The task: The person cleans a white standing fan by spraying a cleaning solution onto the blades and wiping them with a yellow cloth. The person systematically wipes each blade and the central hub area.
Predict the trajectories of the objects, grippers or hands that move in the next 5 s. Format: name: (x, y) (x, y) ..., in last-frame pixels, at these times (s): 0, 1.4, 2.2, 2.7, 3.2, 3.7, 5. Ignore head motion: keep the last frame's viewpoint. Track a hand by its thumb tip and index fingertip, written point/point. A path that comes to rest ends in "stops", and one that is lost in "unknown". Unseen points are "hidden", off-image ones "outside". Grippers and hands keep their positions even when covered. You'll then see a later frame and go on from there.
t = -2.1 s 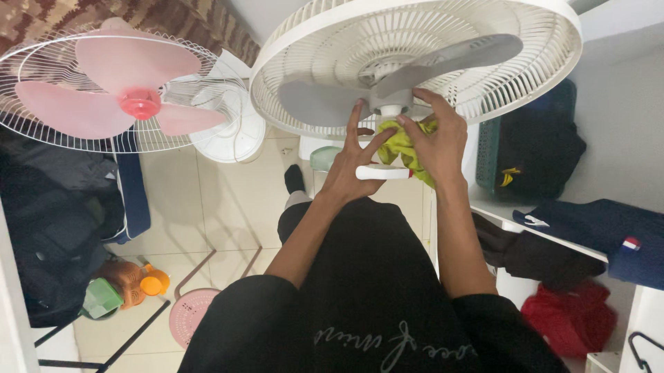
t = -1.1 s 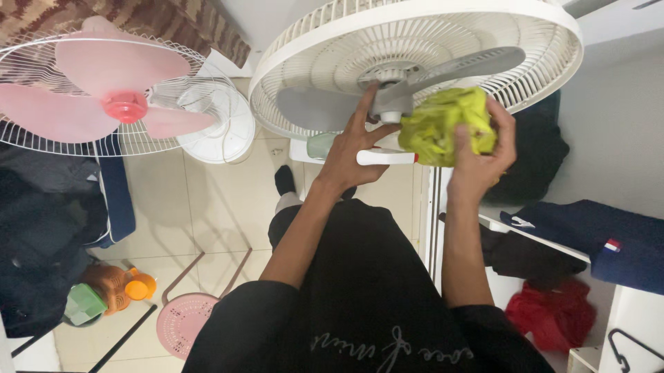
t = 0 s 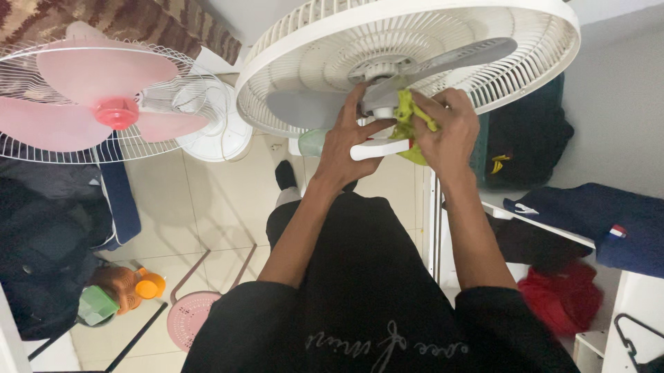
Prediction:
right hand: (415, 120)/(413, 93) (389, 117)/(411, 90) (413, 95)/(427, 78) (387, 112)/(411, 95) (397, 110)/(411, 97) (406, 113)/(410, 97) (406, 127)/(390, 105)

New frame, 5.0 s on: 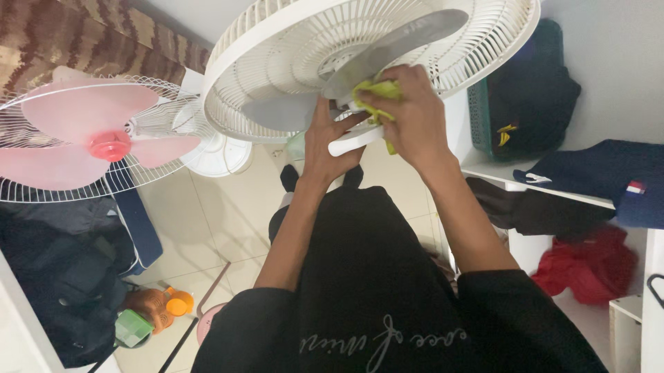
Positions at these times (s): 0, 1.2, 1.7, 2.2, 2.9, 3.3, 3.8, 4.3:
yellow cloth: (379, 98) (379, 108) (372, 103) (375, 101) (402, 85) (394, 77) (474, 47) (396, 80)
grey fan blade rotor: (345, 88) (356, 90) (352, 91) (352, 90) (356, 87) (358, 87) (360, 85) (354, 88)
right hand: (380, 115)/(358, 96) (381, 115)/(362, 94) (370, 104)/(359, 88) (377, 102)/(374, 89) (384, 78)/(390, 42) (393, 59)/(388, 46) (465, 31)/(486, 7) (375, 98)/(387, 66)

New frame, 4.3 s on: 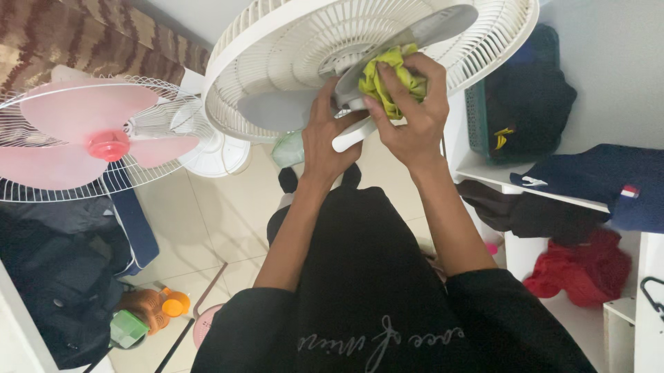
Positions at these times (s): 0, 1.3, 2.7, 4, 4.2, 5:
yellow cloth: (392, 80) (381, 91) (381, 94) (383, 83) (389, 79) (388, 73)
right hand: (371, 98)/(383, 66) (387, 104)/(377, 93) (382, 91)/(386, 70) (375, 90)/(377, 75) (370, 98)/(370, 76) (368, 92)/(364, 70)

